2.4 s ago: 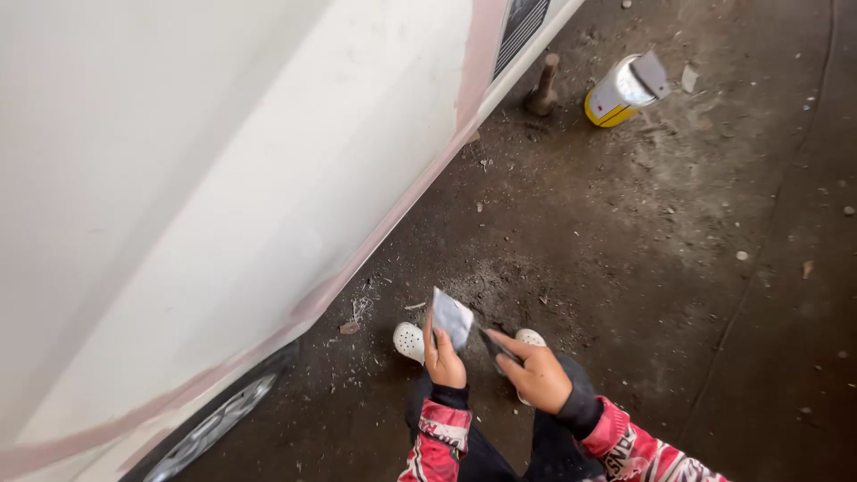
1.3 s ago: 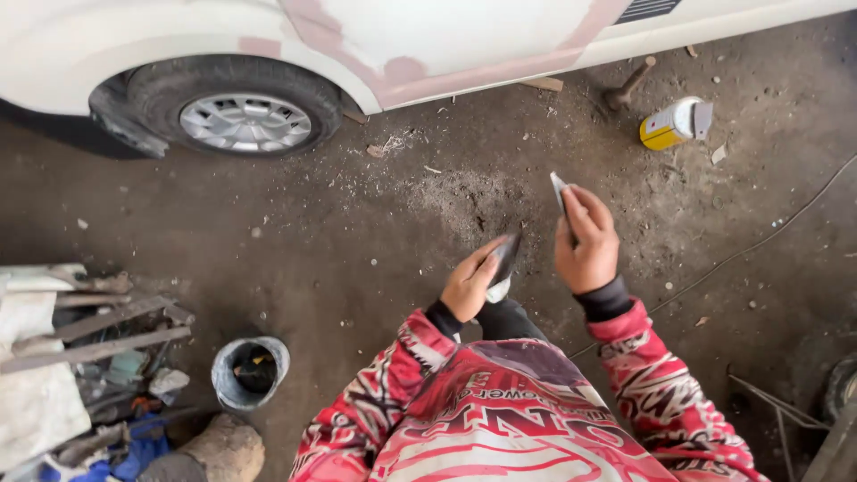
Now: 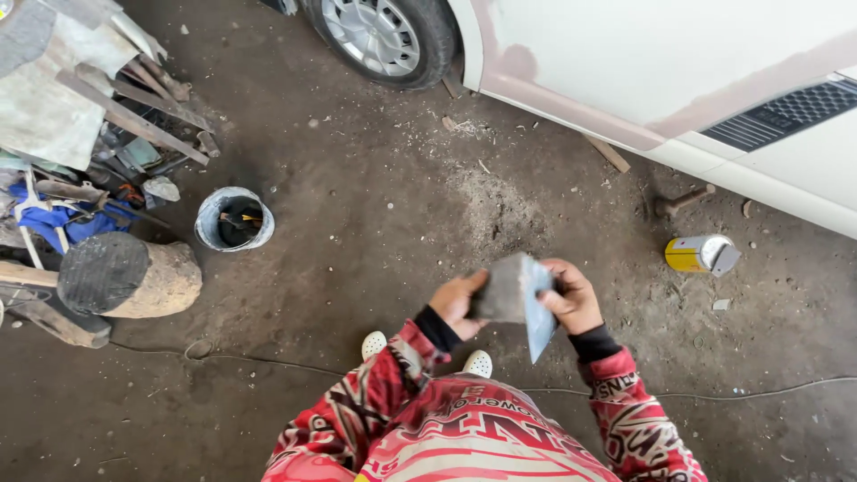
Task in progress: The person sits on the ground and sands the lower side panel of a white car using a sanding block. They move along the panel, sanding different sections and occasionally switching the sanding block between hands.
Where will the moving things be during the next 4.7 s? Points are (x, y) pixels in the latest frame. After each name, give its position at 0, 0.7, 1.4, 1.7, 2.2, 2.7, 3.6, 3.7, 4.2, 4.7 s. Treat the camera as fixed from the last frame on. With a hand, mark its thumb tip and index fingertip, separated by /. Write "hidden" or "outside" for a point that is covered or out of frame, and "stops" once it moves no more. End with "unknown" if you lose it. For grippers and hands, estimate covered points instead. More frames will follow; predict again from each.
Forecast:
flat metal putty spreader: (501, 291) (389, 266) (452, 158) (451, 153) (451, 153) (453, 154) (456, 155) (456, 156) (458, 154) (455, 125)
flat metal putty spreader: (538, 307) (499, 274) outside outside outside outside outside outside outside (518, 48)
left hand: (483, 269)/(494, 274) (368, 251)/(377, 250) (427, 148)/(434, 150) (429, 143)/(436, 145) (432, 142)/(438, 145) (432, 143)/(438, 148) (436, 144)/(443, 149) (436, 146)/(443, 150) (438, 143)/(445, 146) (432, 123)/(444, 123)
right hand: (541, 295)/(540, 266) (507, 279)/(511, 276) (585, 2)/outside outside outside outside outside outside outside (517, 56)/(508, 35)

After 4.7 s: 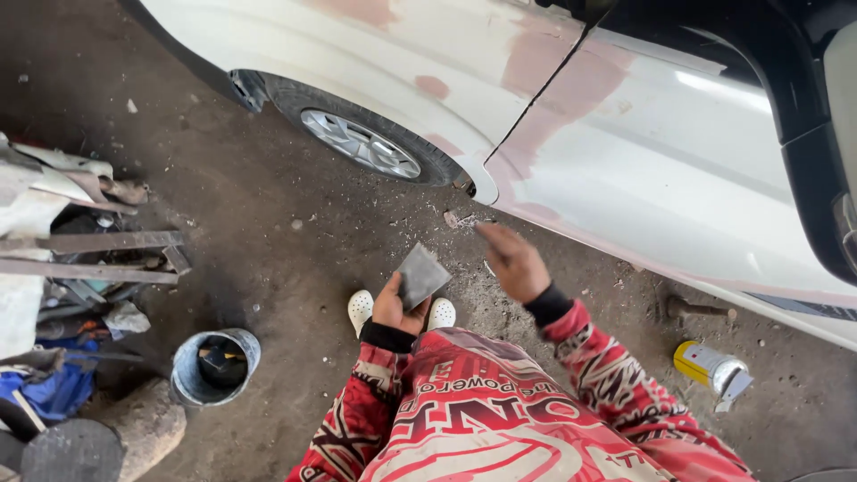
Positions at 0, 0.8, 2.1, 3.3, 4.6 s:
flat metal putty spreader: (422, 274) (369, 224) (307, 329) (318, 274) (324, 273)
flat metal putty spreader: (490, 241) (367, 260) (508, 339) (487, 179) (488, 179)
left hand: (395, 275)/(410, 271) (335, 232)/(370, 219) (292, 325)/(297, 323) (312, 266)/(314, 266) (320, 265)/(321, 265)
right hand: (489, 249)/(478, 226) (374, 290)/(358, 256) (512, 343)/(525, 333) (483, 191)/(488, 183) (484, 191)/(492, 181)

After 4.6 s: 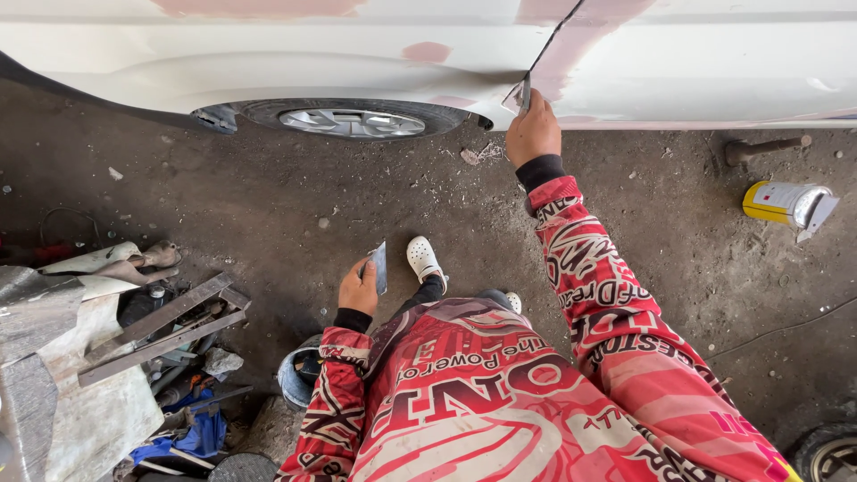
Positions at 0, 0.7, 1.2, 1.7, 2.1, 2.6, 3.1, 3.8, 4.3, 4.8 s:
flat metal putty spreader: (378, 268) (378, 269) (379, 270) (380, 268) (382, 267) (389, 275) (382, 293) (460, 278) (498, 320) (483, 357)
flat metal putty spreader: (524, 94) (525, 92) (528, 88) (529, 85) (515, 145) (522, 84) (507, 193) (516, 289) (527, 408) (591, 319)
left hand: (370, 262)/(370, 259) (372, 262)/(371, 258) (371, 262)/(371, 259) (372, 262)/(371, 258) (375, 260)/(373, 256) (383, 270)/(381, 265) (367, 289)/(372, 292) (415, 295)/(430, 276) (479, 328)/(488, 301) (478, 351)/(477, 336)
right hand: (523, 111)/(528, 93) (523, 110)/(528, 91) (527, 104)/(529, 87) (527, 101)/(529, 86) (509, 157)/(519, 154) (519, 100)/(521, 88) (505, 195)/(507, 180) (536, 354)/(516, 325) (528, 413)/(522, 390) (590, 332)/(594, 304)

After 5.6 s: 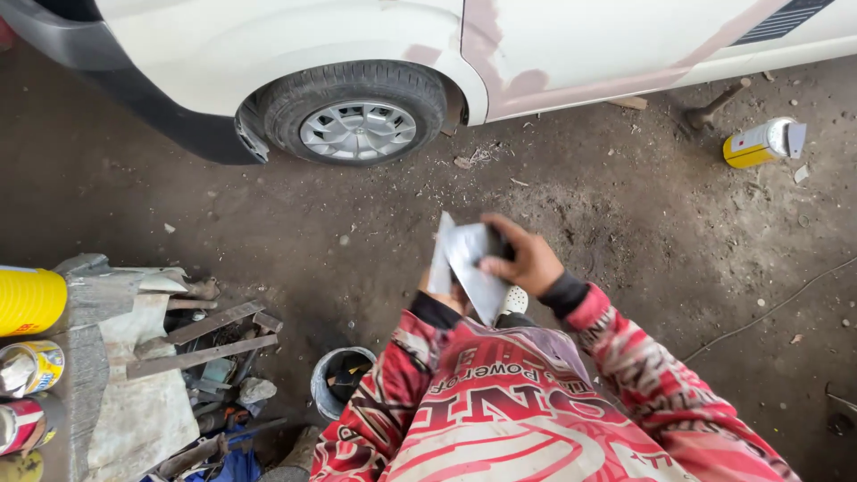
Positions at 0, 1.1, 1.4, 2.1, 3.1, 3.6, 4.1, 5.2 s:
flat metal putty spreader: (441, 257) (482, 244) (489, 230) (545, 239) (525, 250) (534, 216) (532, 195) (535, 214)
flat metal putty spreader: (478, 266) (520, 243) (523, 259) (585, 243) (586, 247) (553, 273) (560, 287) (586, 187)
left hand: (434, 242)/(459, 248) (464, 236)/(471, 227) (480, 223)/(481, 207) (527, 235)/(532, 224) (509, 222)/(535, 221) (526, 224)/(529, 218) (527, 206)/(527, 191) (509, 220)/(528, 218)
right hand: (487, 260)/(497, 210) (523, 254)/(522, 219) (527, 266)/(526, 229) (557, 283)/(582, 216) (551, 285)/(543, 257) (566, 276)/(585, 240) (569, 290)/(580, 255) (601, 251)/(581, 244)

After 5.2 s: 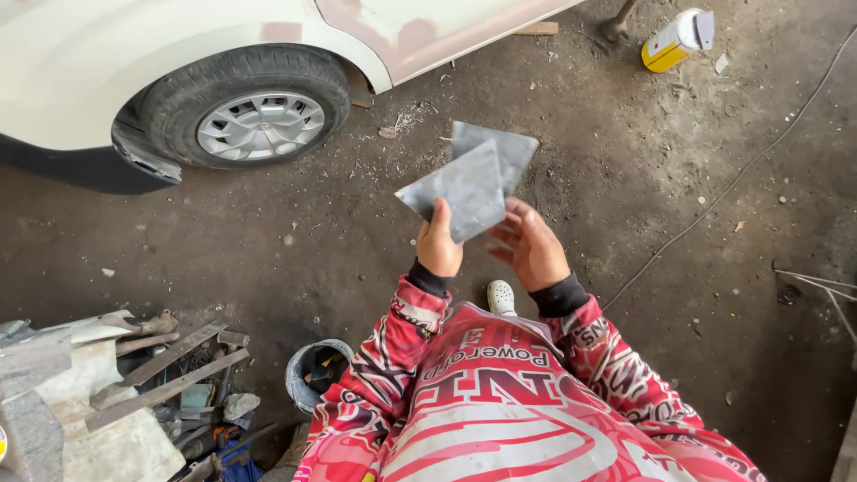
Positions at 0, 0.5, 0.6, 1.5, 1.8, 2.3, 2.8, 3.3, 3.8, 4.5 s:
flat metal putty spreader: (458, 190) (458, 194) (458, 195) (478, 243) (441, 222) (423, 225) (408, 221) (404, 234) (396, 246) (363, 248)
flat metal putty spreader: (501, 151) (571, 192) (536, 220) (513, 197) (479, 244) (422, 288) (404, 282) (413, 252) (409, 263) (453, 232)
left hand: (432, 202)/(453, 195) (454, 205)/(465, 205) (464, 213)/(467, 203) (471, 253)/(483, 245) (457, 249)/(459, 228) (434, 250)/(418, 204) (423, 256)/(396, 211) (414, 257)/(393, 217) (404, 274)/(398, 229) (354, 268)/(349, 220)
right hand: (524, 214)/(504, 211) (573, 209)/(570, 203) (552, 238)/(561, 220) (512, 201)/(513, 172) (476, 255)/(467, 218) (449, 297)/(409, 275) (432, 290)/(392, 271) (432, 262)/(399, 233) (431, 275)/(398, 249) (455, 247)/(440, 210)

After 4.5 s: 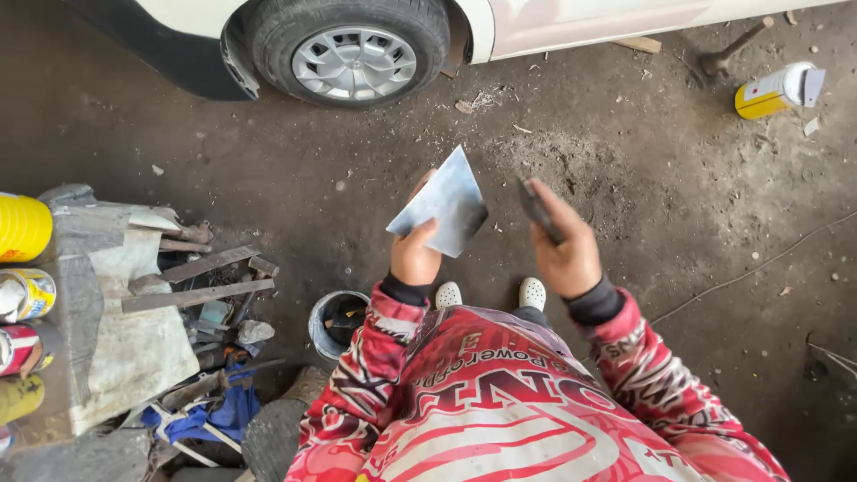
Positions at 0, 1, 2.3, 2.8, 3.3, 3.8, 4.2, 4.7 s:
flat metal putty spreader: (443, 205) (447, 216) (454, 187) (455, 192) (452, 216) (461, 195) (459, 183) (451, 199)
flat metal putty spreader: (538, 209) (501, 194) (456, 234) (478, 214) (476, 249) (437, 260) (452, 230) (440, 250)
left hand: (433, 221)/(433, 175) (421, 204)/(455, 188) (424, 212)/(450, 171) (461, 204)/(452, 178) (446, 213)/(452, 197) (468, 220)/(465, 173) (442, 203)/(455, 172) (435, 209)/(454, 183)
right hand: (534, 225)/(531, 184) (502, 232)/(486, 198) (463, 246)/(446, 213) (471, 232)/(465, 199) (475, 255)/(463, 224) (464, 283)/(429, 250) (473, 266)/(439, 224) (456, 269)/(435, 233)

